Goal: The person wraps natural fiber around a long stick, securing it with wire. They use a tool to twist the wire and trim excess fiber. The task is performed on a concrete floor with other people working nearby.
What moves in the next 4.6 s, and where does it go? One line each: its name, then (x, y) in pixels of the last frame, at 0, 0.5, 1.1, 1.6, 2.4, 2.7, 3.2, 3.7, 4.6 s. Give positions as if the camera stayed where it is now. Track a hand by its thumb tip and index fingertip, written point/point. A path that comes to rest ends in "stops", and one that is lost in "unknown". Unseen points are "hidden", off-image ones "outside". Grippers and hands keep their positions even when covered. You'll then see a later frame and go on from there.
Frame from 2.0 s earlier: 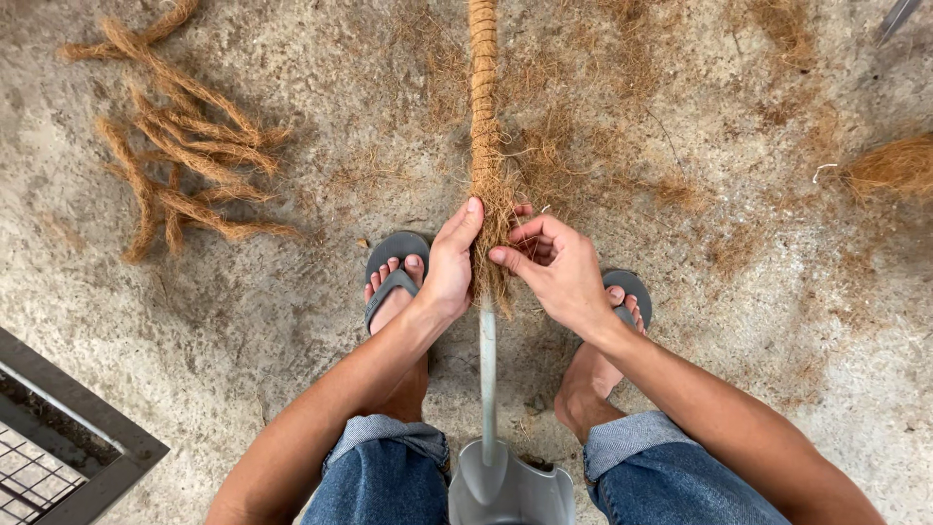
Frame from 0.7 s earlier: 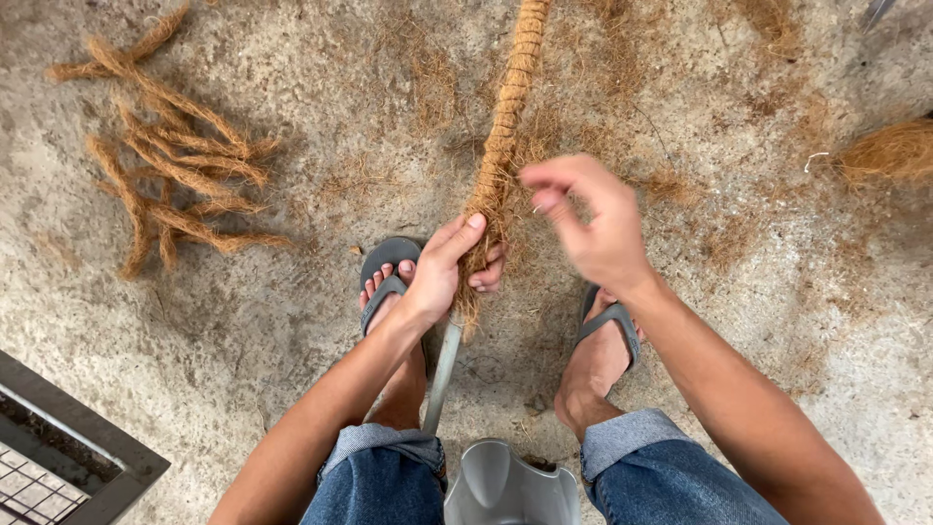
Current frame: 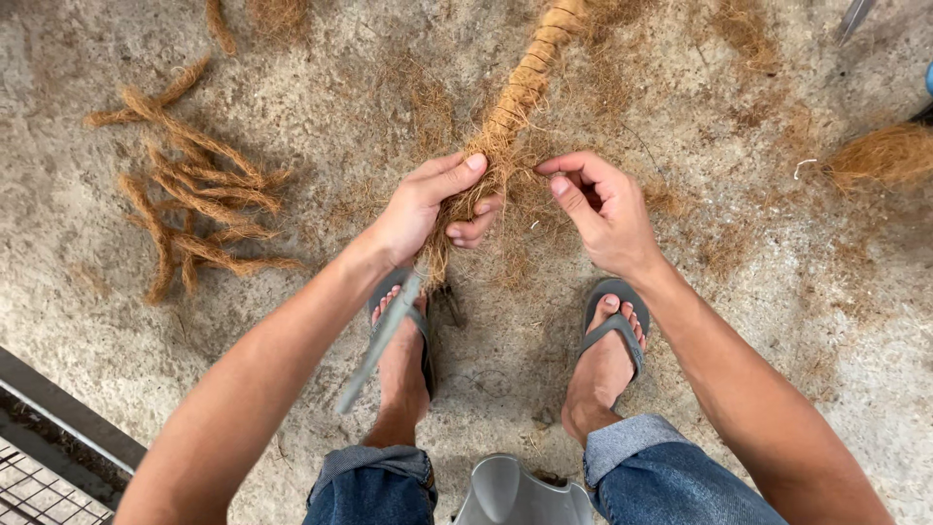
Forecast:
gray pipe wrapped in coconut fiber: (506, 120) (482, 161) (488, 205) (587, 342) (503, 235) (532, 274) (580, 392) (588, 400) (573, 314)
left hand: (477, 157)/(484, 191) (459, 197)/(443, 224) (447, 255)/(458, 279) (519, 372)/(535, 373) (438, 278)/(457, 327) (466, 318)/(484, 357) (516, 423)/(500, 388) (532, 412)/(514, 386) (511, 337)/(518, 344)
right hand: (551, 182)/(545, 173) (515, 231)/(506, 218) (518, 238)/(500, 229) (520, 270)/(511, 266) (582, 260)/(570, 262) (552, 254)/(544, 253) (560, 347)/(549, 338) (553, 372)/(541, 353) (530, 267)/(522, 265)

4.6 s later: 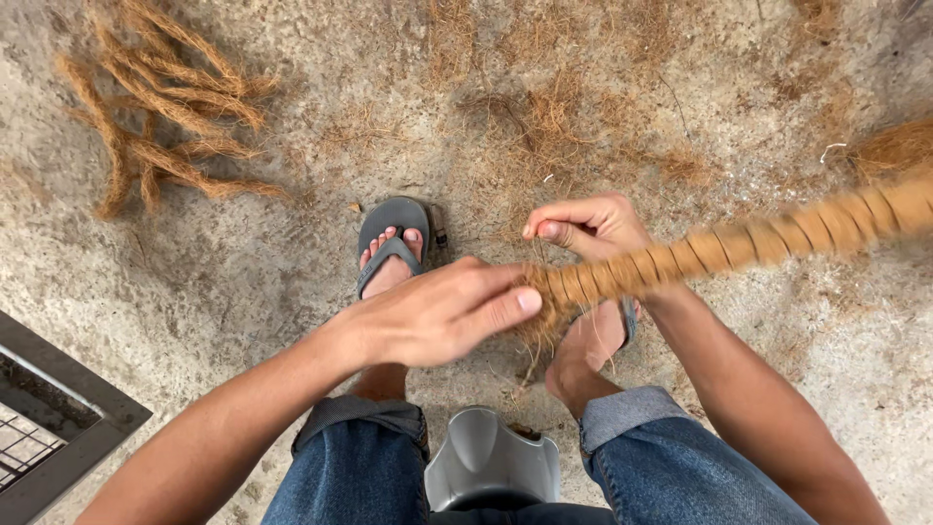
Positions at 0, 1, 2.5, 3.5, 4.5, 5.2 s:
gray pipe wrapped in coconut fiber: (595, 280) (552, 225) (532, 180) (598, 123) (607, 120) (614, 109)
left hand: (529, 298)/(527, 308) (494, 253)/(492, 254) (502, 239)/(506, 240) (568, 221)/(522, 120) (542, 184)/(544, 131) (507, 184)/(527, 86)
right hand: (540, 230)/(531, 227) (565, 306)/(537, 286) (542, 229)/(540, 207) (562, 161)/(568, 168) (576, 147)/(592, 176) (569, 133)/(579, 162)

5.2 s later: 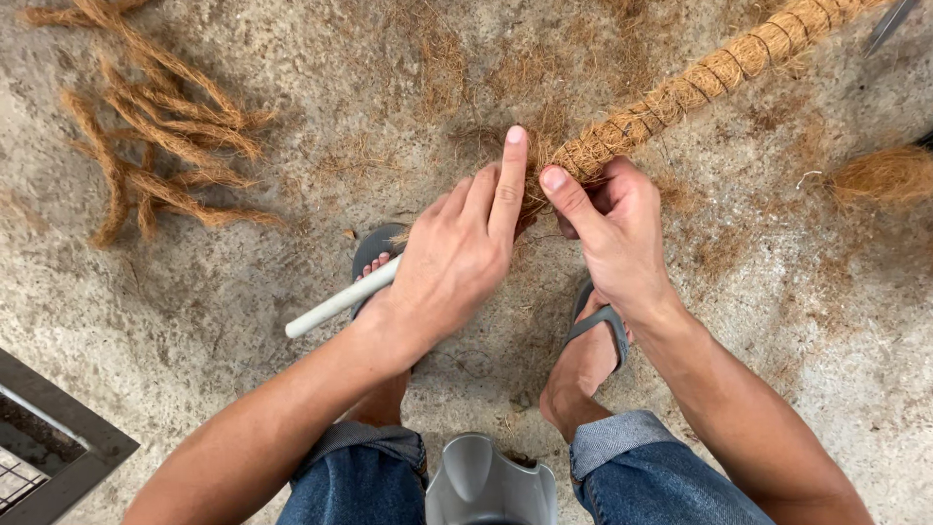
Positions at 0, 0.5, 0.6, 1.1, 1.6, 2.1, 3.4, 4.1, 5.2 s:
gray pipe wrapped in coconut fiber: (590, 152) (521, 145) (522, 152) (530, 204) (521, 261) (482, 241) (390, 143) outside hidden
short brown tube spool of black wire: (419, 232) (419, 232) (419, 232) (419, 232) (419, 232) (419, 232) (443, 247) (503, 237) outside
left hand: (492, 219)/(508, 132) (480, 211)/(464, 152) (480, 216)/(467, 173) (478, 253)/(474, 219) (462, 290)/(479, 247) (412, 258)/(424, 233) (206, 275)/(212, 181) unknown
right hand: (550, 174)/(560, 199) (584, 225)/(580, 219) (576, 237)/(572, 222) (558, 292)/(525, 272) (509, 206)/(499, 214) (485, 227)/(479, 213) (431, 260)/(459, 253) (492, 223)/(500, 196) outside

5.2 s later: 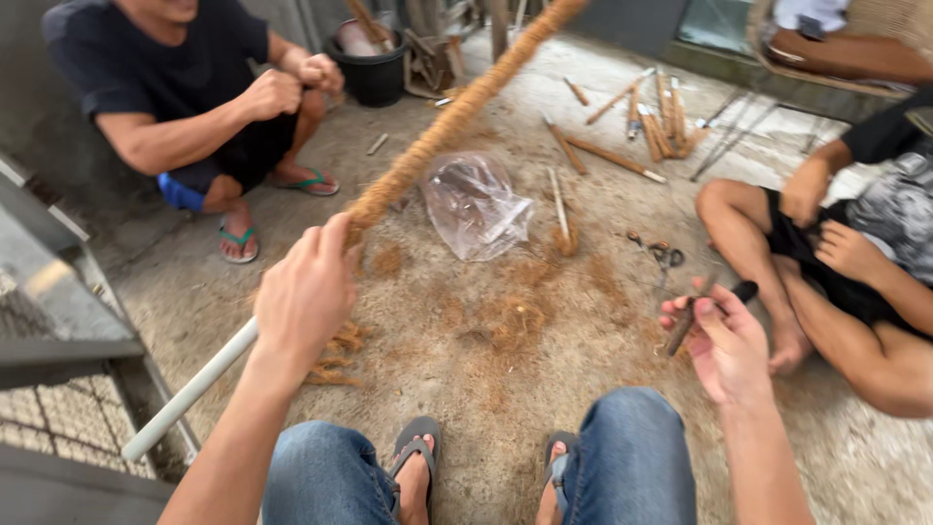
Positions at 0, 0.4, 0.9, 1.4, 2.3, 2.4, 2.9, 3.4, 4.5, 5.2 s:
gray pipe wrapped in coconut fiber: (386, 187) (425, 219) (437, 243) (432, 270) (449, 331) (450, 336) (472, 467) (500, 398) (505, 253) (515, 278)
short brown tube spool of black wire: (681, 324) (719, 343) (721, 325) (687, 319) (712, 274) (730, 261) (733, 307) (667, 322) (618, 290) (626, 253)
left hand: (349, 254)/(339, 220) (370, 283)/(381, 234) (375, 298)/(392, 252) (376, 319)/(385, 280) (387, 352)/(416, 318) (393, 361)/(420, 322) (379, 467)/(420, 430) (425, 402)/(460, 374) (460, 300)/(475, 266) (474, 319)/(491, 283)
right hand: (704, 304)/(696, 288) (735, 324)/(728, 317) (719, 321)/(711, 304) (682, 310)/(665, 295) (728, 241)/(690, 251) (721, 248)/(692, 239) (746, 294)/(722, 287) (685, 308)/(680, 299) (636, 274)/(618, 268) (639, 259)/(642, 246)

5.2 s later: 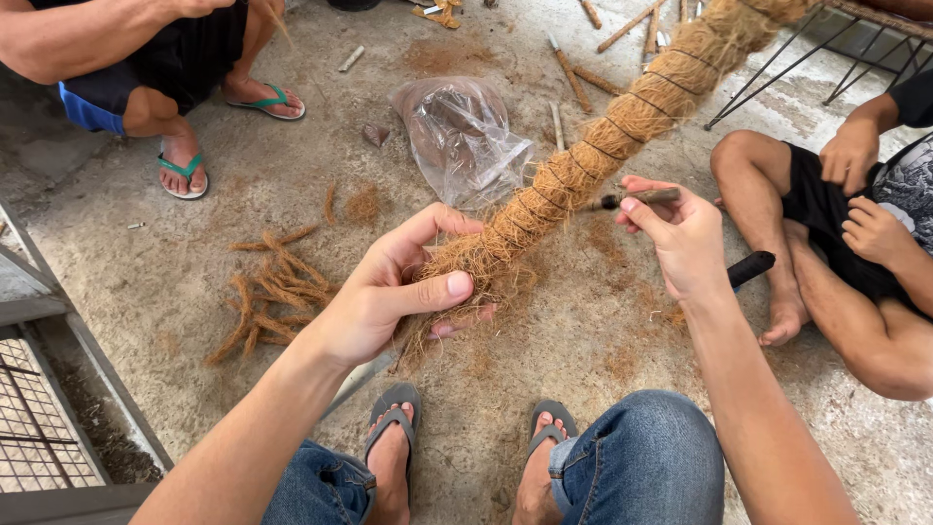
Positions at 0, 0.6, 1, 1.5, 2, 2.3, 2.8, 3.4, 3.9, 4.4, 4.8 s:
gray pipe wrapped in coconut fiber: (510, 230) (454, 193) (445, 185) (440, 182) (449, 191) (481, 208) (490, 215) (542, 301) (546, 306) (543, 305) (554, 310)
short brown tube spool of black wire: (620, 200) (615, 224) (612, 214) (606, 220) (578, 229) (602, 223) (616, 195) (613, 304) (605, 332) (605, 319) (599, 319)
left hand: (465, 280)/(481, 238) (429, 230)/(444, 202) (423, 221)/(435, 195) (424, 217)/(430, 191) (433, 225)/(440, 200) (463, 243)/(471, 221) (465, 260)/(474, 237) (509, 347)/(519, 318) (517, 349)/(513, 339) (518, 352)/(510, 349) (529, 355)/(514, 356)
right hand: (628, 207)/(631, 192) (629, 195)/(597, 199) (605, 195)/(599, 192) (616, 196)/(610, 202) (587, 211)/(563, 201) (579, 197)/(581, 192) (609, 167)/(573, 154) (543, 355)/(585, 323) (543, 394)/(601, 350) (548, 371)/(565, 327) (545, 359)/(536, 319)

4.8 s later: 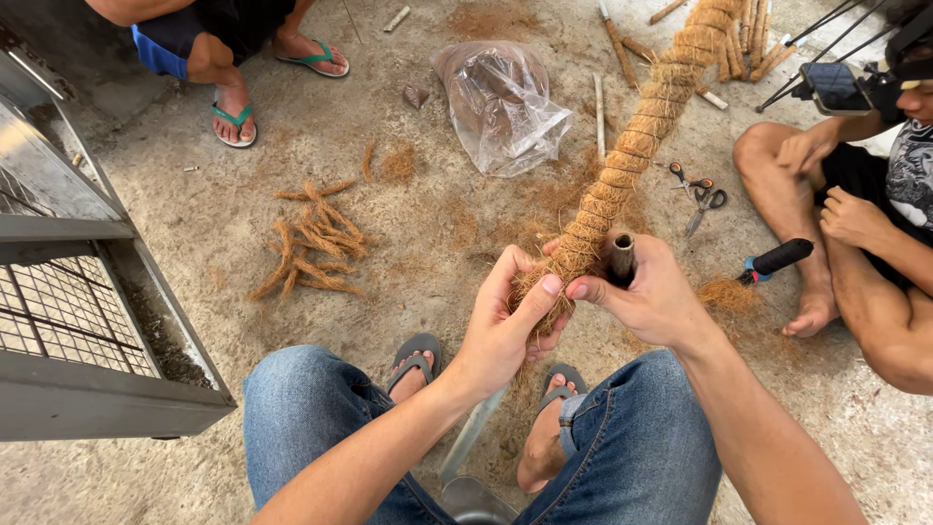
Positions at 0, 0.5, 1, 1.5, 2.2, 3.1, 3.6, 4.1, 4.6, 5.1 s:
gray pipe wrapped in coconut fiber: (580, 245) (587, 247) (584, 245) (569, 244) (568, 245) (588, 256) (548, 244) (576, 226) (611, 312) (658, 366)
short brown tube spool of black wire: (622, 258) (633, 253) (634, 255) (643, 271) (660, 278) (669, 300) (692, 287) (651, 355) (700, 317) (659, 321)
left hand: (553, 281)/(539, 284) (481, 246)/(504, 223) (556, 296)/(560, 278) (561, 292)/(555, 257) (537, 286)/(562, 282) (550, 294)/(582, 316) (527, 281)/(555, 278) (556, 262)/(553, 267) (608, 333)/(570, 318) (604, 396)/(570, 342)
right hand: (567, 290)/(563, 257) (580, 285)/(571, 254) (578, 285)/(575, 258) (569, 285)/(588, 263) (595, 281)/(588, 272) (599, 290)/(603, 282) (667, 249)/(643, 232) (639, 331)/(631, 301) (663, 340)/(648, 319) (659, 334)/(643, 319)

